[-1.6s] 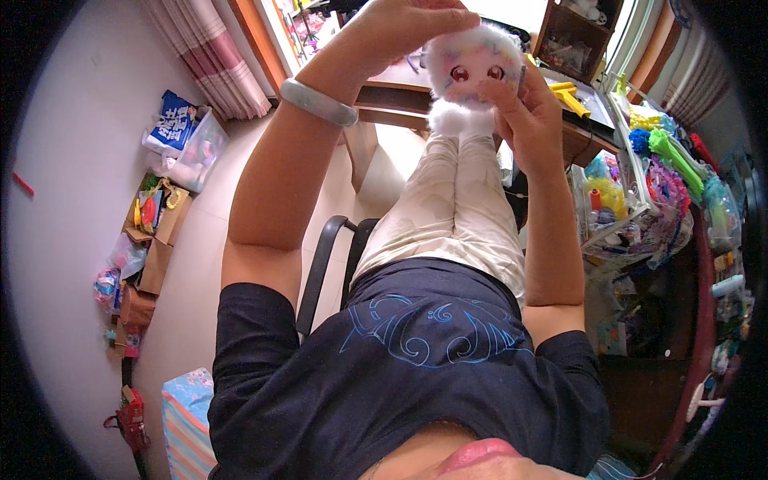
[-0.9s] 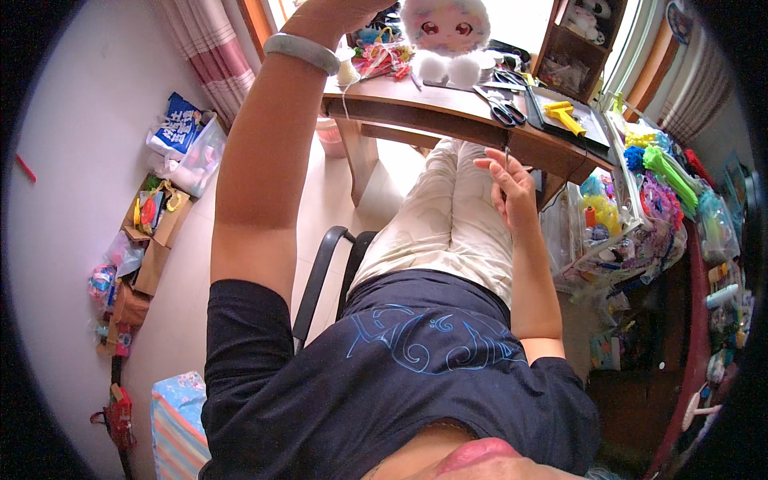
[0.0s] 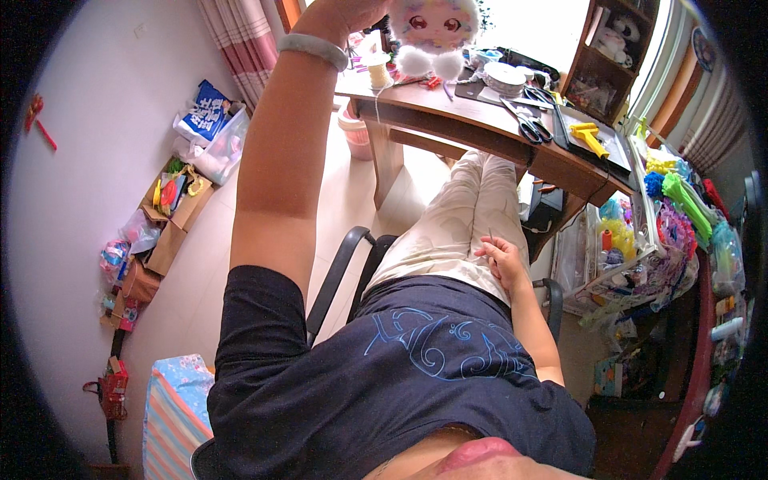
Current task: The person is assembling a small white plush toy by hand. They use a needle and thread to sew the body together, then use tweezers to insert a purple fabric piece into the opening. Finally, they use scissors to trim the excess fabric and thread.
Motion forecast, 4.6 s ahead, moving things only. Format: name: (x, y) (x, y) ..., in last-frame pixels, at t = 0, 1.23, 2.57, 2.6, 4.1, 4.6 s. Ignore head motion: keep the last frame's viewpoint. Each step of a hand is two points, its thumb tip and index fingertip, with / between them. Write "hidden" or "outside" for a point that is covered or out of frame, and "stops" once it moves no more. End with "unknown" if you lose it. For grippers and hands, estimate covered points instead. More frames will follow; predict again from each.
white fluffy plush toy: (433, 29) (441, 47) (414, 65) (409, 62) (353, 47) (346, 42)
thin metal tool with black grip: (491, 244) (526, 181) hidden hidden (478, 234) (478, 234)
left hand: outside outside/(445, 6) (403, 4)/(415, 13) (400, 3)/(411, 12) (339, 9)/(349, 14) (326, 7)/(337, 10)
right hand: (488, 244)/(484, 240) (505, 179)/(496, 176) (442, 180)/(435, 173) (448, 190)/(441, 183) (462, 242)/(457, 237) (462, 242)/(457, 238)

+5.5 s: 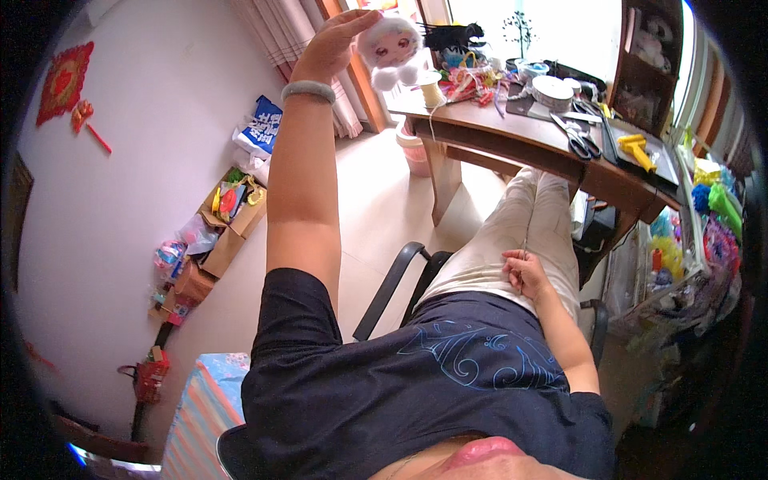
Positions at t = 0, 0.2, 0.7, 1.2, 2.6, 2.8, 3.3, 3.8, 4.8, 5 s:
white fluffy plush toy: (390, 47) (384, 18) (359, 7) (363, 16) (360, 27) (367, 32) (471, 101) (481, 90) (524, 101) (531, 124)
thin metal tool with black grip: (524, 252) hidden hidden hidden hidden hidden (555, 153) (534, 123) (543, 129) (543, 129)
left hand: (372, 22)/(378, 19) outside outside outside outside outside/(365, 3) (460, 63)/(474, 70) (462, 57)/(478, 65) (513, 91)/(515, 91) (521, 118)/(523, 114)
right hand: (509, 260)/(506, 255) (512, 259)/(508, 255) (511, 259)/(507, 254) (511, 259)/(507, 255) (510, 259)/(506, 255) (509, 260)/(506, 255) (556, 163)/(552, 154) (537, 125)/(538, 121) (537, 154)/(547, 130) (531, 167)/(550, 124)

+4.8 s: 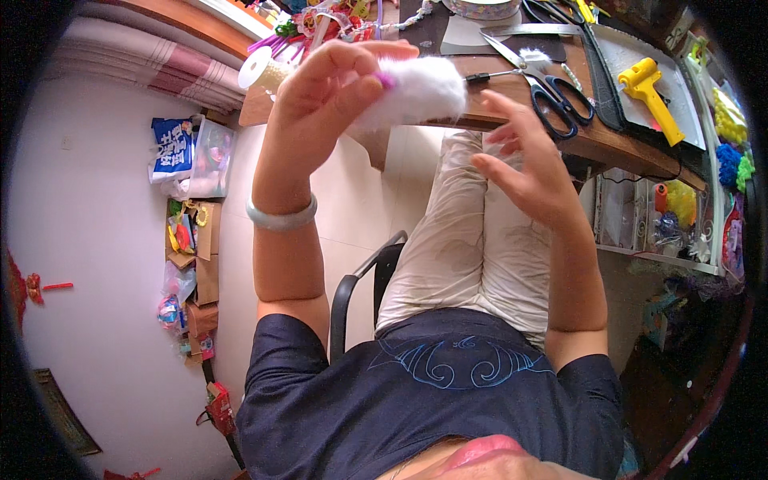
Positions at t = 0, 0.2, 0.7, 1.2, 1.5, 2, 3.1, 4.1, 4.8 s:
white fluffy plush toy: (412, 91) (439, 155) (477, 165) (476, 157) (458, 171) (459, 204) (468, 197) (403, 129) (421, 53)
left hand: (374, 80)/(381, 72) (411, 147)/(414, 133) (415, 138)/(457, 131) (465, 185)/(440, 116) (437, 201)/(442, 147) (461, 222)/(435, 154) (432, 201)/(404, 142) (381, 109)/(390, 93) (391, 36)/(363, 22)
right hand: (469, 166)/(486, 99) (458, 215)/(488, 123) (490, 171)/(481, 141) (477, 192)/(493, 149) (466, 212)/(466, 180) (466, 189)/(468, 177) (486, 162)/(467, 161) (515, 186)/(508, 175) (512, 211)/(516, 195)

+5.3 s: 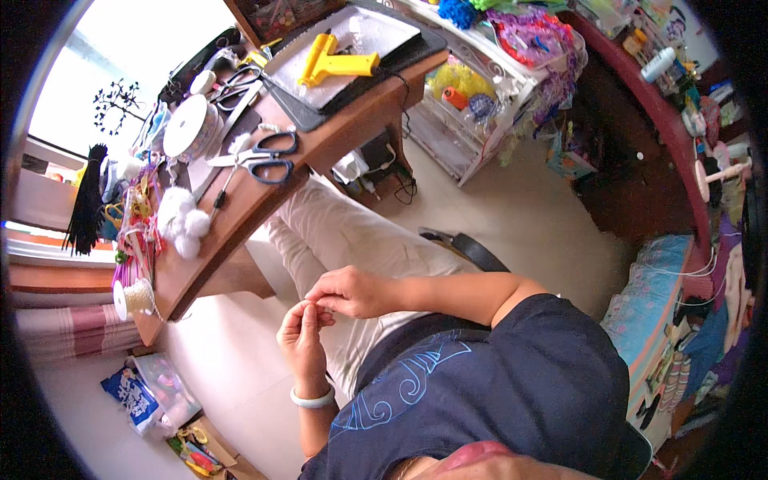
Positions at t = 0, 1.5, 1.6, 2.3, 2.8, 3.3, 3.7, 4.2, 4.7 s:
white fluffy plush toy: (181, 220) (181, 220) (181, 220) (181, 220) (181, 220) (181, 220) (181, 220) (188, 227) (172, 270)
blue and purple lace mini hat clip: (481, 106) (481, 106) (481, 106) (432, 135) (392, 179) (364, 212) (196, 202) (170, 211) (189, 270)
clear plastic bag: hidden hidden hidden (456, 147) (455, 211) (402, 275) (265, 295) (260, 281) (257, 267)
left hand: (311, 308)/(316, 302) (362, 293)/(366, 283) (358, 291)/(361, 281) (385, 206)/(388, 198) (393, 213)/(380, 187) (341, 271)/(328, 245) (172, 279)/(164, 274) (180, 202)/(165, 212) (228, 267)/(157, 263)
right hand: (321, 306)/(315, 301) (478, 143)/(477, 150) (475, 132)/(477, 146) (446, 162)/(438, 165) (470, 198)/(447, 181) (380, 191)/(374, 190) (198, 174)/(201, 175) (176, 184)/(182, 180) (195, 233)/(184, 224)

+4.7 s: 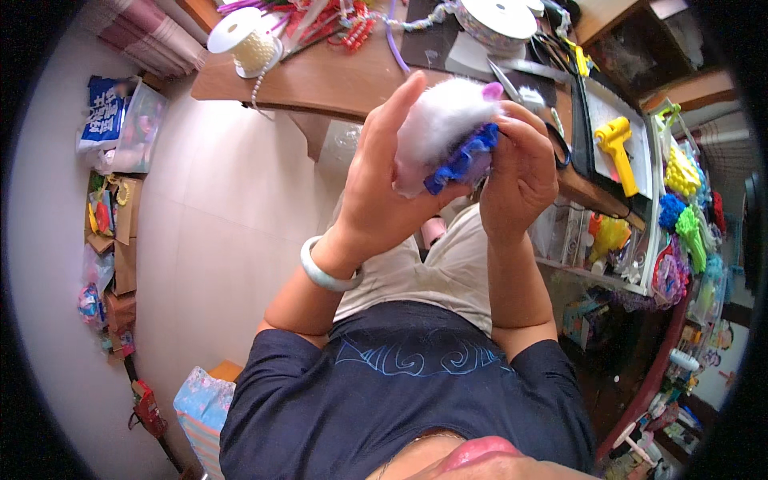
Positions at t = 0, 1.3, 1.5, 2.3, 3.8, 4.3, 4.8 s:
white fluffy plush toy: (439, 126) (524, 199) (532, 221) (513, 239) (432, 95) hidden hidden
blue and purple lace mini hat clip: (464, 158) (549, 234) (549, 232) (551, 224) (522, 238) (452, 254) (440, 254)
left hand: (461, 185)/(407, 80) (490, 234)/(514, 208) (502, 237)/(516, 208) (488, 259)/(496, 166) (424, 122)/(413, 101) (439, 260)/(436, 242) (420, 271)/(428, 261)
right hand: (493, 134)/(500, 115) (565, 218)/(526, 158) (567, 192)/(519, 153) (581, 181)/(489, 137) (551, 208)/(500, 176) (452, 261)/(445, 230) (463, 254)/(472, 229)

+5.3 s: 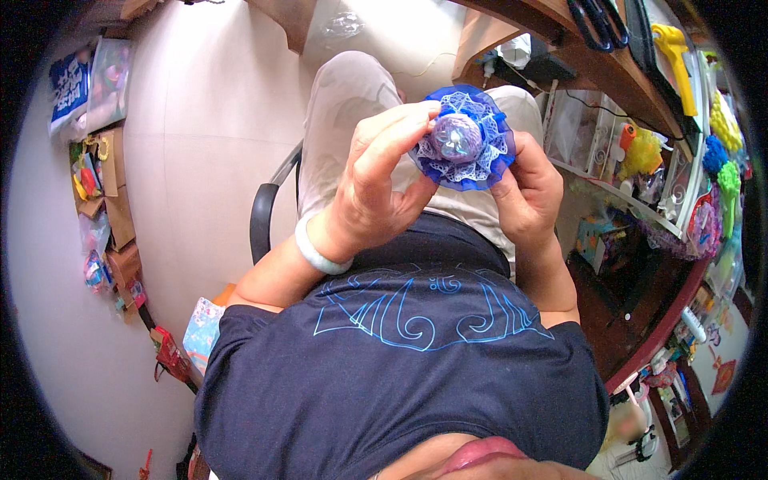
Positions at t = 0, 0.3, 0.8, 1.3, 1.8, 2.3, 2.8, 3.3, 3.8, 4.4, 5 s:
blue and purple lace mini hat clip: (462, 138) (460, 142) (438, 158) (429, 167) (433, 144) (428, 149) (432, 144) (438, 127) (429, 126) (428, 149) (420, 166)
left hand: (435, 167)/(426, 116) (434, 170)/(455, 137) (434, 143)/(446, 138) (419, 128)/(436, 144) (432, 171)/(427, 130) (429, 169)/(424, 135) (427, 165)/(429, 134) (428, 159)/(430, 135) (429, 145)/(427, 122) (414, 138)/(435, 138) (420, 182)/(428, 161)
right hand: (488, 163)/(479, 143) (489, 158)/(476, 152) (475, 159)/(480, 145) (440, 183)/(446, 150) (448, 175)/(455, 119) (434, 188)/(450, 135) (451, 151)/(437, 153) (449, 137)/(435, 134) (442, 132)/(450, 141) (452, 152)/(456, 133) (438, 177)/(442, 162)

